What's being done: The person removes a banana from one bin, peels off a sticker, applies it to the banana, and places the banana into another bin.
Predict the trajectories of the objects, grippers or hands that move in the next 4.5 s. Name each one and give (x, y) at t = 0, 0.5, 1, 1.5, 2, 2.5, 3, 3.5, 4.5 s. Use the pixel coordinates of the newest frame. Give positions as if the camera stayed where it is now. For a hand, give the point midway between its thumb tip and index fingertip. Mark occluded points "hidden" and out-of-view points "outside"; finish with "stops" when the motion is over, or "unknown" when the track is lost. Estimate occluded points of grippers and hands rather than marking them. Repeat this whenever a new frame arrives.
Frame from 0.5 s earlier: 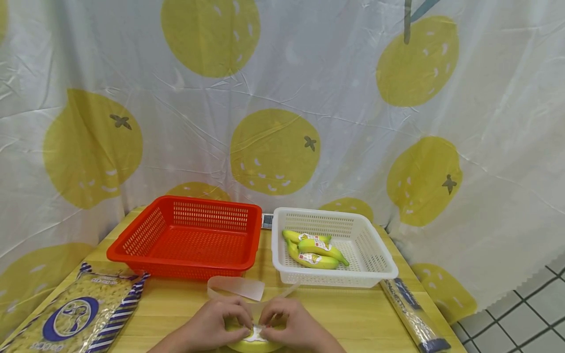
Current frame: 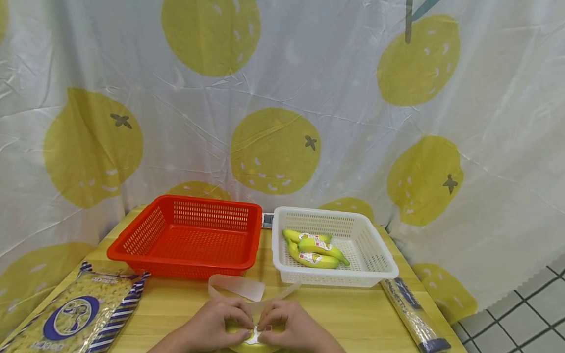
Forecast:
yellow banana with sticker: (255, 344) (256, 340) (256, 340) (257, 340) (259, 341) (266, 340) (269, 343) (303, 307) hidden
translucent sticker backing strip: (243, 297) (243, 297) (243, 297) (243, 297) (243, 297) (243, 297) (263, 304) (263, 311) (266, 311)
left hand: (245, 335) (246, 341) (245, 341) (247, 342) (247, 329) (257, 288) (276, 270) (274, 268) unknown
right hand: (252, 338) (251, 342) (254, 343) (253, 344) (258, 344) (270, 347) (276, 351) (313, 310) unknown

